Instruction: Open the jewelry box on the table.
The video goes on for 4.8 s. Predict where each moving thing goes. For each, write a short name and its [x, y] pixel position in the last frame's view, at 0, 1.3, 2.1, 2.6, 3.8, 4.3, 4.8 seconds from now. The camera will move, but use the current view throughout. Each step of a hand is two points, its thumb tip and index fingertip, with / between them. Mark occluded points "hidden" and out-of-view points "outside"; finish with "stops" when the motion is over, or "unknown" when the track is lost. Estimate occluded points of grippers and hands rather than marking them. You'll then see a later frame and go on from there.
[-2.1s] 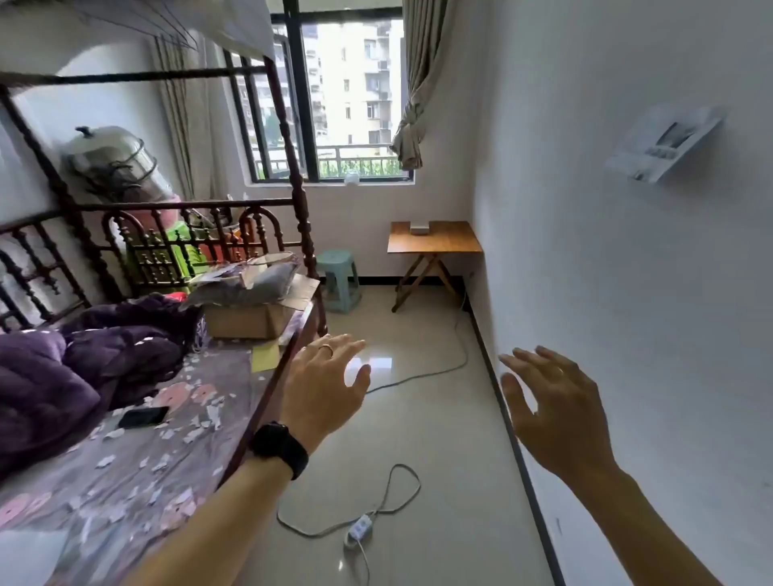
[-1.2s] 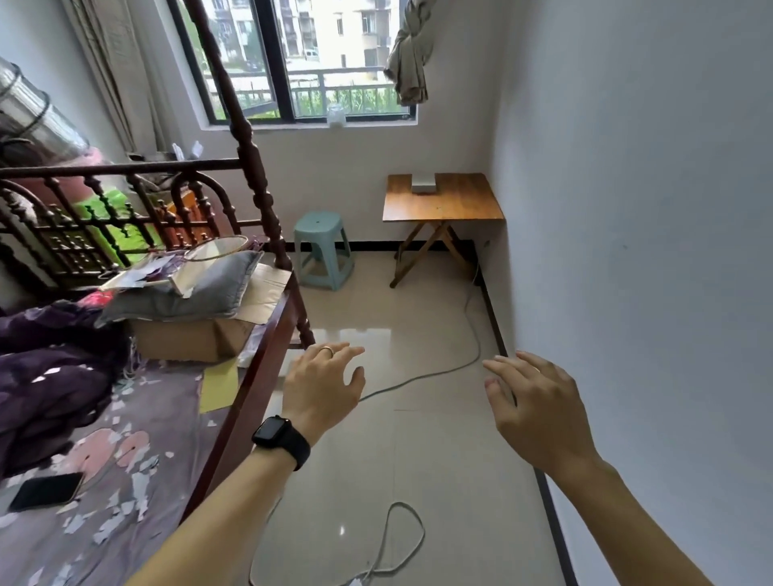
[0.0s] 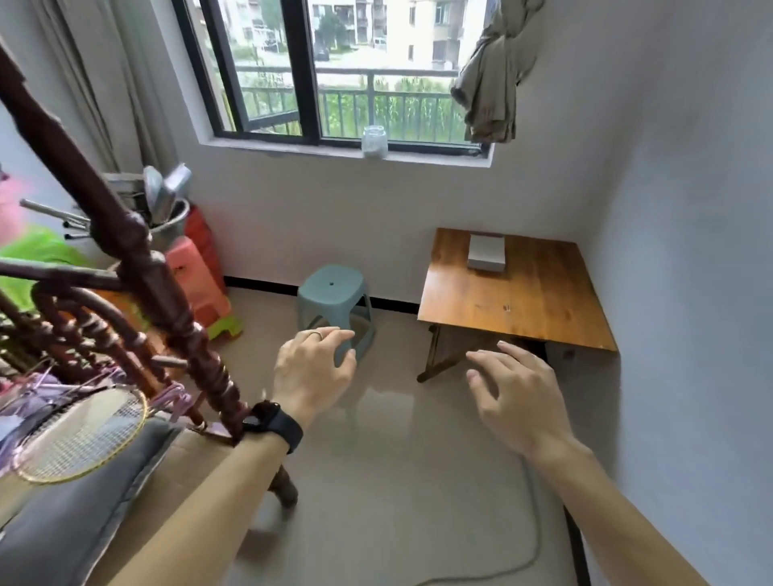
gray jewelry box: [487, 253] [487, 253] [487, 253] [487, 253] [473, 255] [458, 257] [458, 258]
left hand: [350, 350]/[350, 330] [378, 187]/[382, 185] [464, 203]/[469, 208] [477, 231]/[486, 235] [460, 246]/[473, 244] [441, 258]/[457, 248] [440, 259]/[453, 251]
right hand: [474, 373]/[469, 356] [422, 195]/[425, 194] [476, 217]/[481, 221] [477, 244]/[482, 248] [455, 263]/[470, 261] [438, 263]/[452, 259] [438, 262]/[452, 260]

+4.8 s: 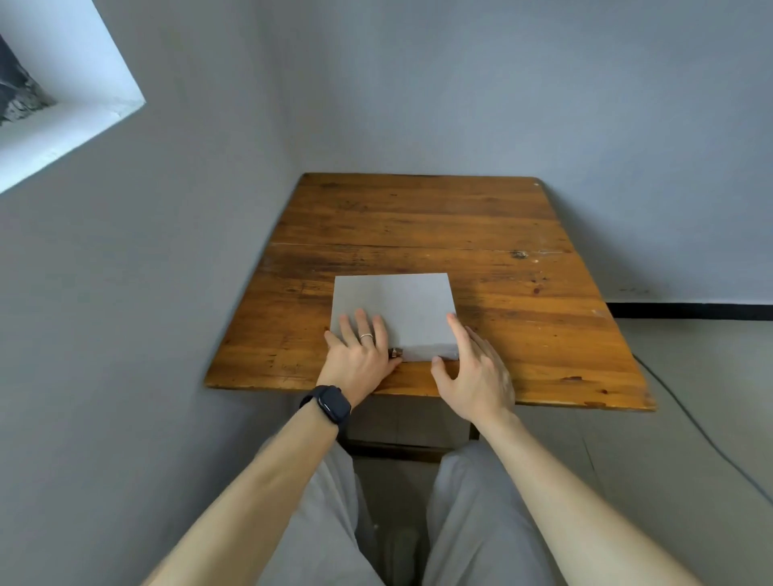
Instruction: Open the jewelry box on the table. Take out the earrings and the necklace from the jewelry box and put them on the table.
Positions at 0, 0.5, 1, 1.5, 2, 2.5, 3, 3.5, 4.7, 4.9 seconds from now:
gray jewelry box: [394, 317] [395, 317] [394, 316] [396, 315] [394, 311] [408, 267] [407, 261] stops
left hand: [393, 364]/[363, 328] [388, 344]/[370, 316] [378, 352]/[360, 314] [355, 348]/[339, 308] [352, 267]/[334, 256] [371, 187]/[350, 190] [360, 186]/[352, 188] [361, 206]/[354, 202] [372, 309]/[346, 280] [370, 307]/[346, 278]
right hand: [435, 359]/[455, 312] [434, 361]/[453, 314] [432, 355]/[453, 312] [436, 350]/[456, 325] [433, 346]/[459, 310] [444, 320]/[462, 295] [452, 317]/[465, 289] [451, 316]/[466, 292] [386, 212]/[392, 209] [376, 200]/[380, 205]

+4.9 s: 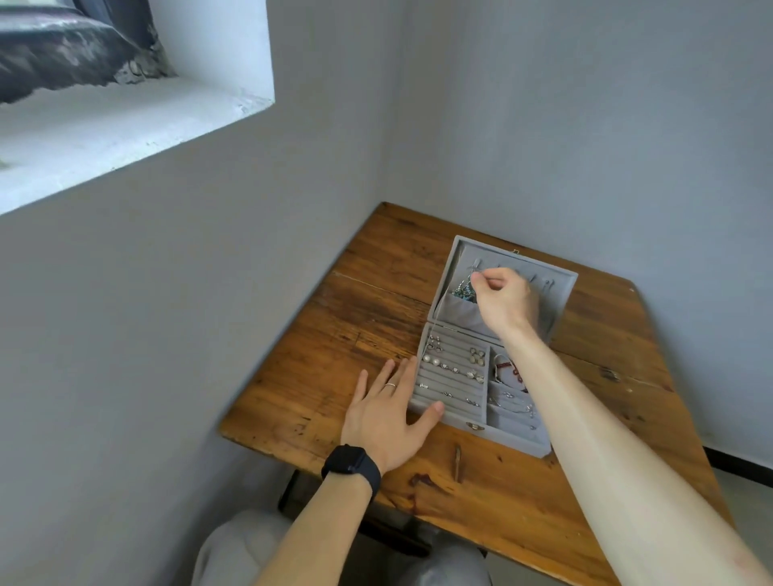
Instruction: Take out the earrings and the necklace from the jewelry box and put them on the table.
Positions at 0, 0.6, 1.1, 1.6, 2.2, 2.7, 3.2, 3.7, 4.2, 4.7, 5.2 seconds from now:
turquoise feather earring: [465, 289] [465, 288] [475, 278] [518, 422] [506, 456] [508, 456] [515, 434] [399, 483] [341, 492] [346, 461] [341, 440]
turquoise feather earring: hidden hidden hidden [470, 283] [479, 279] [486, 275] [456, 317] [322, 452] [296, 469] [307, 453] [312, 438]
left hand: [437, 400]/[413, 349] [436, 399]/[412, 349] [436, 399]/[412, 350] [456, 313]/[440, 289] [474, 270]/[461, 269] [492, 238]/[488, 244] [449, 276]/[439, 287] [338, 396]/[332, 368] [325, 427]/[323, 396] [341, 405]/[341, 381] [346, 387]/[345, 372]
right hand: [475, 272]/[476, 277] [469, 265]/[472, 274] [494, 236]/[495, 244] [533, 391]/[531, 390] [522, 423]/[517, 428] [520, 423]/[517, 427] [525, 400]/[519, 397] [397, 426]/[391, 425] [345, 430]/[342, 438] [354, 401]/[355, 403] [355, 390]/[361, 390]

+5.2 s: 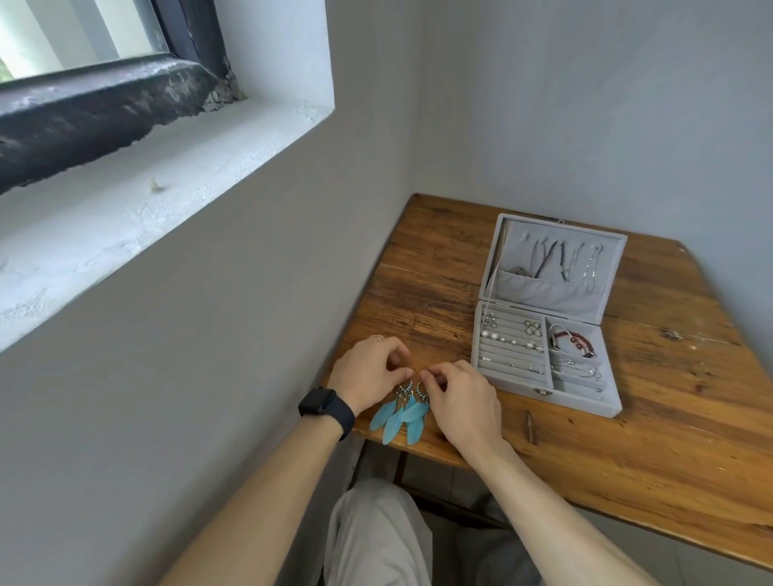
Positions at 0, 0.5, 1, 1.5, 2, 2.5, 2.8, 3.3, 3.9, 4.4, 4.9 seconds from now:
turquoise feather earring: [415, 416] [415, 416] [415, 419] [412, 407] [441, 416] [416, 380] [412, 376] [421, 390] [422, 397] [428, 400] [428, 400]
turquoise feather earring: [390, 416] [398, 419] [406, 408] [392, 396] [395, 400] [384, 393] [388, 393] [387, 391] [390, 392] hidden hidden
left hand: [414, 366]/[411, 354] [402, 394]/[406, 376] [403, 404]/[408, 379] [401, 395]/[404, 371] [390, 392]/[398, 373] [378, 396]/[389, 369] [380, 391]/[390, 369] [381, 396]/[391, 366] [394, 390]/[402, 360] [480, 304]/[485, 274] [505, 246]/[497, 206]
right hand: [423, 369]/[428, 369] [418, 400]/[425, 379] [424, 420]/[420, 384] [422, 409]/[413, 394] [459, 416]/[449, 394] [407, 403]/[408, 372] [410, 408]/[411, 377] [406, 408]/[406, 376] [437, 403]/[433, 370] [549, 323]/[543, 305] [535, 253]/[536, 254]

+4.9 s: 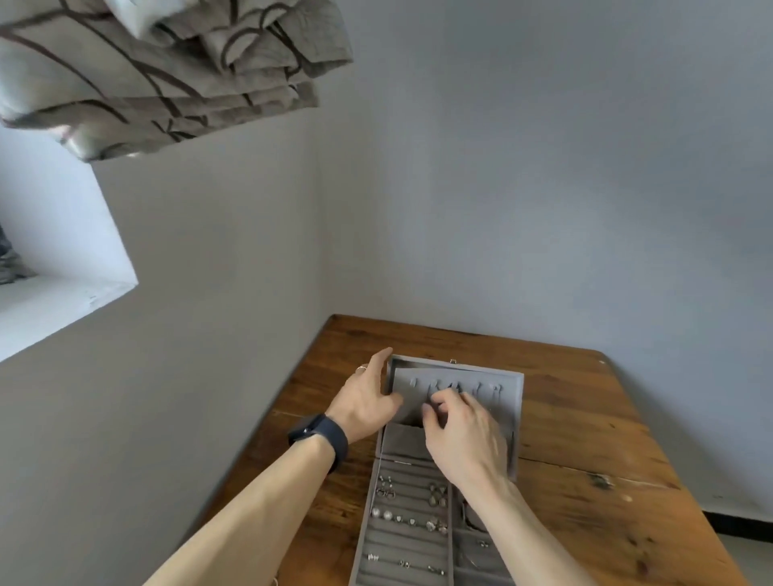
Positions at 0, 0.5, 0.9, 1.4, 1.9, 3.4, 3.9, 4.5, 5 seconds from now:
thin cord necklace with round pendant: [432, 394] [435, 389] [447, 398] [448, 546] outside outside outside outside outside
left hand: [395, 393]/[388, 344] [397, 389]/[388, 345] [418, 359]/[413, 305] [450, 497]/[448, 500] outside outside outside [378, 446]/[387, 452] [618, 441]/[603, 438]
right hand: [426, 403]/[431, 400] [450, 353]/[448, 360] [454, 310]/[456, 319] [469, 432]/[465, 452] outside outside outside outside outside

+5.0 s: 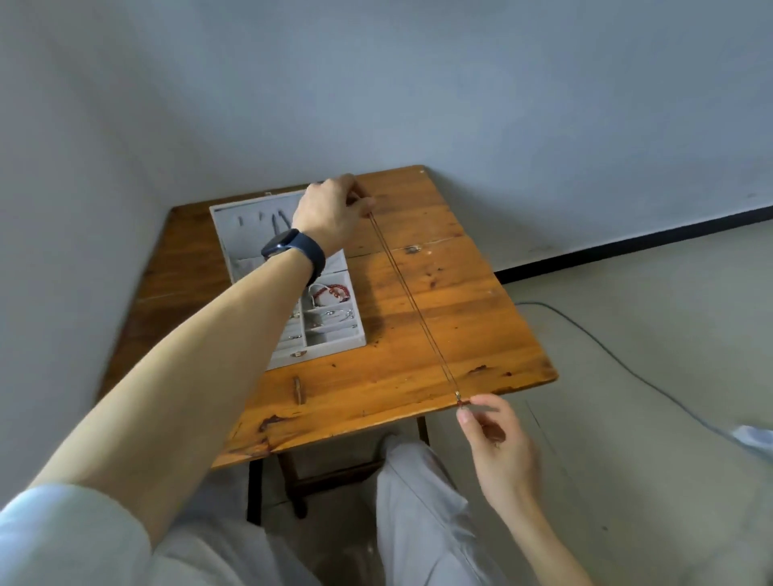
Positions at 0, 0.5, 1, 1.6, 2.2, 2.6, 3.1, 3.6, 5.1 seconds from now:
thin cord necklace with round pendant: [417, 308] [456, 305] [454, 314] [449, 311] [451, 314] [442, 296] stops
dark red beaded necklace: [279, 221] [279, 221] [279, 221] [279, 221] [279, 221] [279, 221] [279, 221] [279, 221] [248, 199]
left hand: [371, 196]/[365, 199] [423, 216]/[418, 221] [425, 239]/[423, 241] [424, 235]/[418, 238] [422, 233]/[415, 241] [409, 264]/[406, 248] [301, 338]/[297, 309] [263, 323]/[241, 302] [267, 328]/[242, 297]
right hand: [462, 410]/[464, 405] [494, 392]/[493, 391] [485, 381]/[490, 382] [482, 372]/[486, 369] [483, 378]/[488, 366] [480, 361]/[478, 348] [364, 340]/[360, 318] [297, 275]/[296, 256] [252, 129]/[251, 136]

